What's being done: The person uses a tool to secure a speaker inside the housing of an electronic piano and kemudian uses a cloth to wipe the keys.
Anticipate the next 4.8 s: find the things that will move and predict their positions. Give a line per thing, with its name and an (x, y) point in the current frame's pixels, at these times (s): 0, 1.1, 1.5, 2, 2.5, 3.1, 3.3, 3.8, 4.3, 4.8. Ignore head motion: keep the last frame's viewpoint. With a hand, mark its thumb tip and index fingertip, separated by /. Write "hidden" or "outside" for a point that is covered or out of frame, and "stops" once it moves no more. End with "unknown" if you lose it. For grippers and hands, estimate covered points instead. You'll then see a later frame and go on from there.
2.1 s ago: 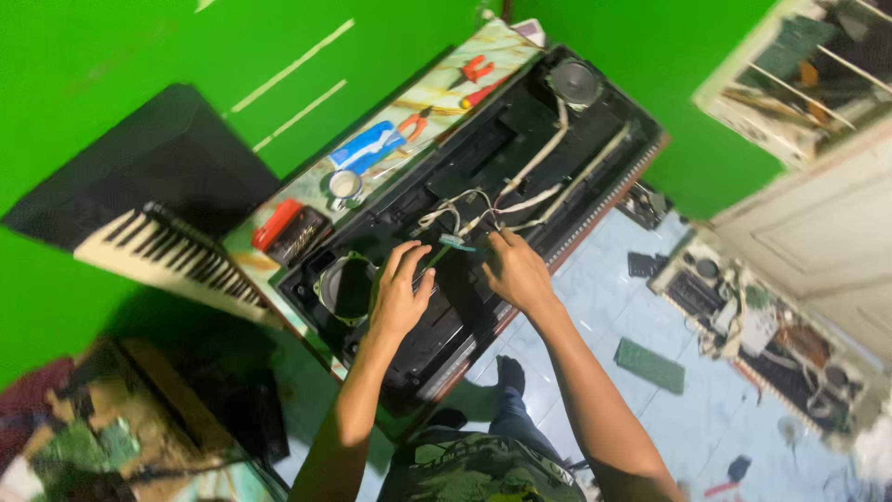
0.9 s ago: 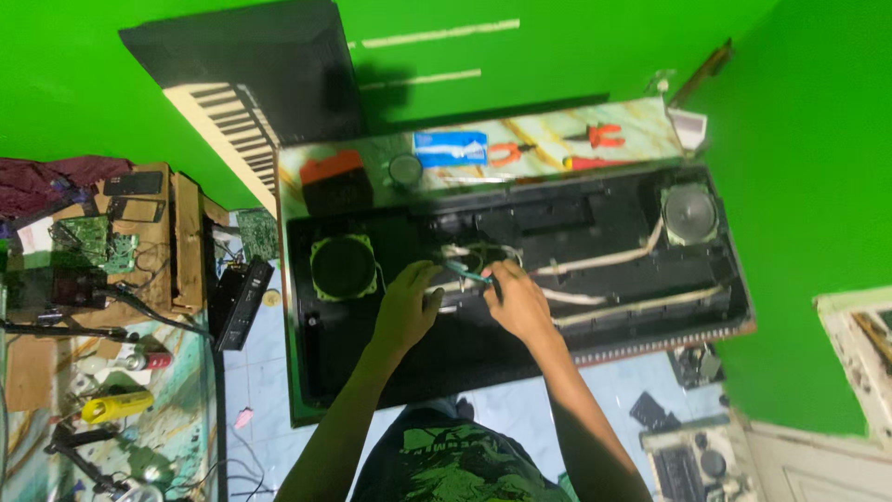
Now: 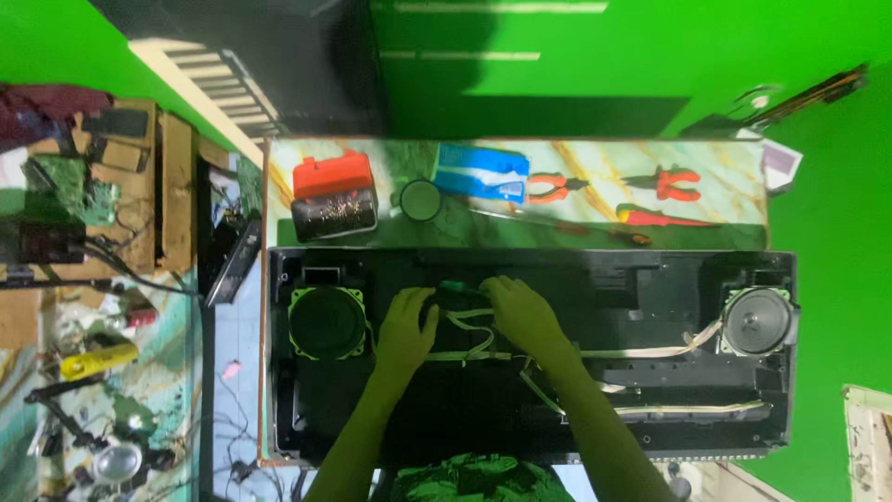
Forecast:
teal toothbrush: (467, 290) (454, 305) (460, 304) (445, 302) (452, 307) (431, 280) (430, 287) (434, 293) (458, 279) (448, 283)
looped white ribbon cable: (470, 323) (456, 321) (458, 321) (521, 313) (461, 322) (522, 317) (524, 317) (526, 321) (463, 325) (463, 325)
left hand: (436, 308)/(431, 289) (445, 307)/(449, 292) (437, 305)/(440, 290) (423, 294)/(425, 279) (422, 297)/(427, 279) (421, 284)/(421, 269) stops
right hand: (497, 311)/(486, 288) (456, 318)/(453, 304) (466, 315)/(458, 299) (444, 312)/(441, 297) (455, 307)/(452, 292) (429, 281)/(426, 269) (433, 290)/(421, 278) (438, 303)/(426, 285) (455, 282)/(445, 270) (445, 286)/(438, 274)

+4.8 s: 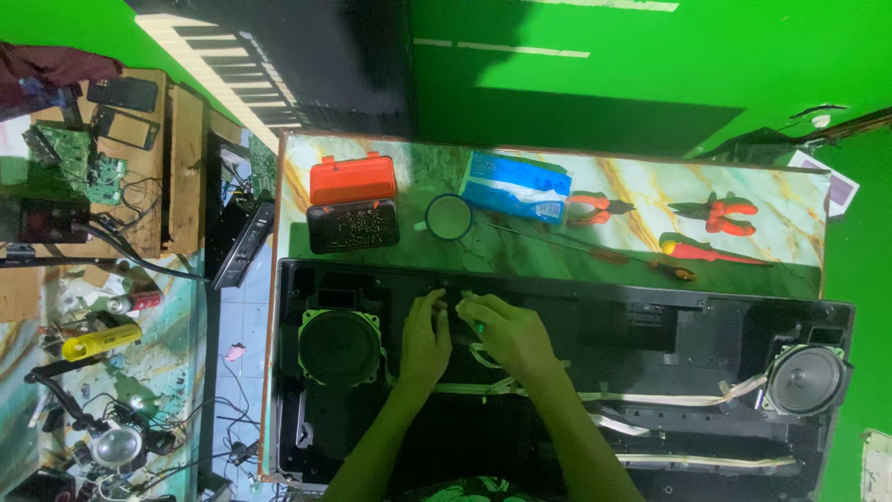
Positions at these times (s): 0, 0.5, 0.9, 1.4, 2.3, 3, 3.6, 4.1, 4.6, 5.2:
teal toothbrush: (474, 318) (468, 324) (475, 322) (470, 320) (478, 317) (498, 315) (498, 313) (500, 322) stops
left hand: (444, 314)/(443, 293) (446, 314)/(442, 293) (448, 314)/(444, 294) (448, 313)/(445, 293) (455, 317)/(456, 296) (464, 320)/(463, 298) stops
right hand: (470, 321)/(463, 307) (468, 340)/(459, 315) (477, 329)/(465, 310) (471, 338)/(458, 310) (475, 318)/(466, 305) (486, 319)/(484, 307) (501, 314)/(484, 295) (498, 325)/(490, 307) (501, 326)/(489, 306) (513, 324)/(493, 303)

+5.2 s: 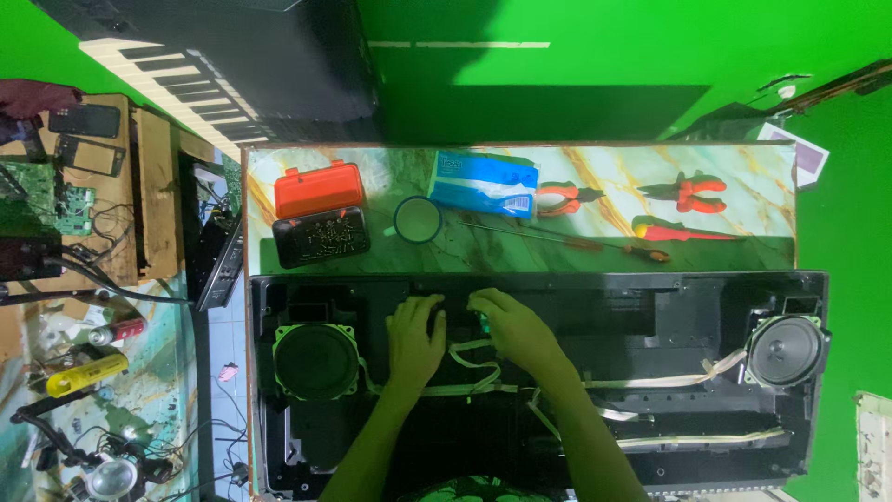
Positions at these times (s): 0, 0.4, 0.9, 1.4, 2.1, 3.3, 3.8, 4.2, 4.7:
teal toothbrush: (482, 319) (489, 318) (477, 310) (466, 312) (478, 304) (479, 318) (500, 314) (513, 305) (525, 300)
left hand: (442, 314)/(440, 297) (445, 317)/(443, 300) (436, 313)/(435, 298) (427, 311)/(424, 298) (447, 308)/(444, 292) (448, 309)/(445, 296) (457, 310)/(454, 296) (478, 314)/(476, 297) (476, 321)/(473, 305)
right hand: (492, 321)/(470, 301) (478, 318)/(474, 302) (484, 314)/(470, 294) (472, 315)/(453, 296) (482, 310)/(470, 291) (483, 326)/(469, 303) (502, 318)/(492, 302) (512, 312)/(504, 292) (517, 306)/(513, 290)

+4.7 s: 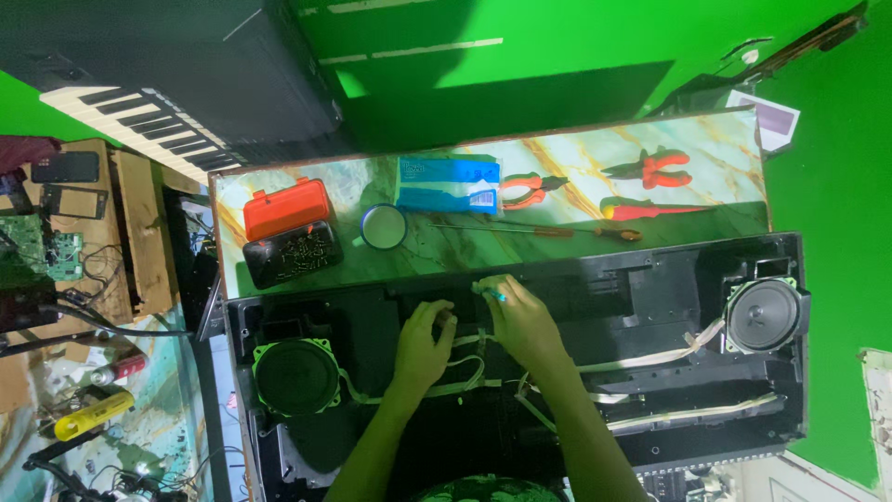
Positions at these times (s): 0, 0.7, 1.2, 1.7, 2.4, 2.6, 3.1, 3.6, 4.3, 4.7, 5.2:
teal toothbrush: (495, 294) (474, 303) (474, 301) (482, 296) (555, 301) (545, 306) (546, 329) (527, 316) (515, 285) (523, 290) (546, 291)
looped white ribbon cable: (467, 356) (467, 356) (467, 356) (467, 356) (474, 358) (482, 360) (490, 340) stops
left hand: (453, 320)/(449, 305) (454, 317)/(452, 302) (454, 316)/(451, 296) (457, 308)/(450, 282) (470, 336)/(467, 312) (481, 339)/(479, 311) (486, 336)/(487, 320) (481, 328)/(481, 311) (479, 300)/(470, 293) stops
right hand: (488, 301)/(481, 286) (476, 308)/(470, 293) (477, 307)/(472, 291) (480, 302)/(475, 293) (549, 304)/(546, 297) (546, 317)/(545, 317) (561, 328)/(578, 305) (548, 329)/(547, 316) (537, 293)/(538, 285) (546, 298)/(552, 291) (567, 302)/(574, 296)

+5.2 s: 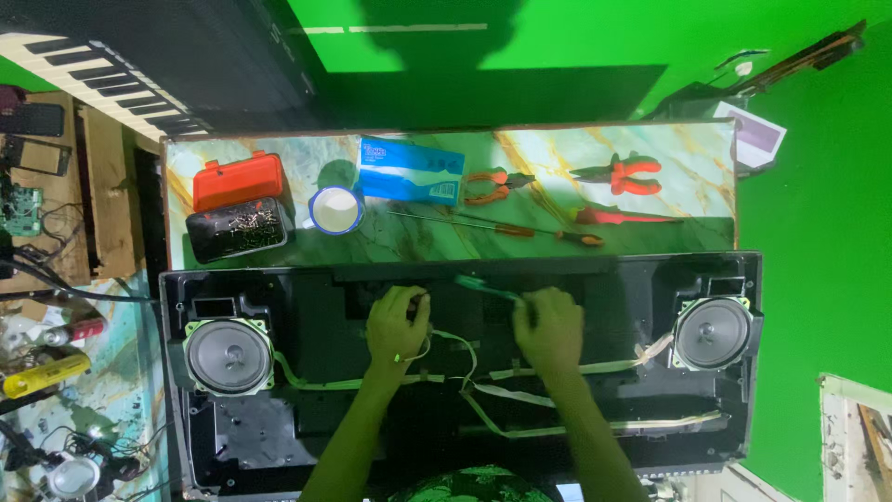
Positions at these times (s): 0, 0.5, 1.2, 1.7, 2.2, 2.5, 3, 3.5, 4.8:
teal toothbrush: (499, 291) (505, 282) (465, 283) (481, 290) (513, 291) (502, 281) (476, 283) (547, 281) (553, 281)
looped white ribbon cable: (436, 332) (435, 332) (439, 336) (447, 336) (458, 342) (455, 343) (393, 344) (419, 329) (473, 363)
left hand: (427, 297)/(421, 292) (428, 299)/(423, 292) (431, 303)/(428, 294) (438, 303)/(435, 291) (447, 301)/(442, 290) (446, 301)/(442, 286) (447, 301)/(444, 286) (468, 292)/(466, 278) (515, 288)/(513, 278)
right hand: (518, 305)/(526, 299) (521, 298)/(526, 297) (488, 298)/(494, 296) (503, 309)/(509, 305) (535, 310)/(542, 312) (525, 298)/(530, 295) (498, 298)/(502, 293) (570, 297)/(579, 292) (574, 294)/(584, 288)

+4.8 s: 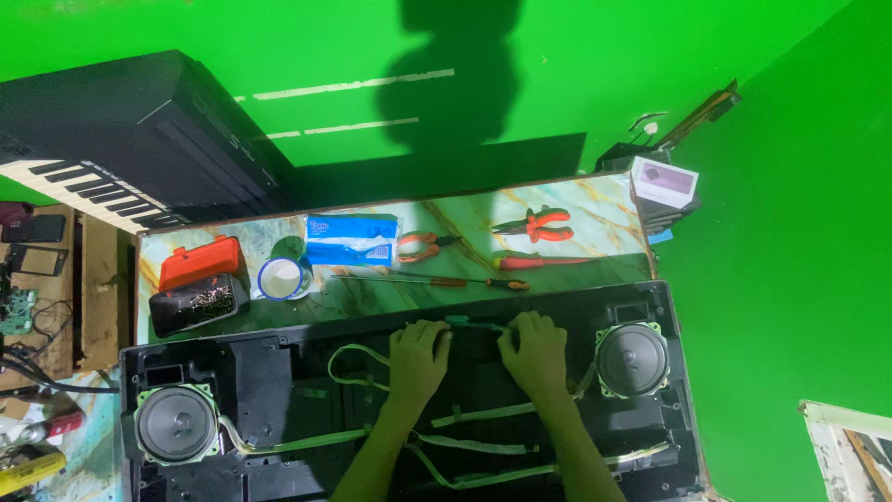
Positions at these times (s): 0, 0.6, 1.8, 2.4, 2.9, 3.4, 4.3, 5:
teal toothbrush: (484, 325) (484, 324) (479, 324) (484, 317) (510, 313) (515, 310) (501, 314) (527, 314)
left hand: (448, 334)/(445, 325) (450, 336)/(447, 325) (445, 340)/(439, 315) (457, 331)/(452, 313) (458, 329)/(455, 310) (457, 328)/(452, 312) (451, 333)/(446, 315) (466, 330)/(462, 311)
right hand: (504, 335)/(512, 329) (505, 337)/(511, 333) (506, 337)/(502, 323) (504, 327)/(505, 320) (527, 318)/(534, 313) (533, 315)/(539, 309) (517, 318)/(523, 314) (542, 319)/(549, 310)

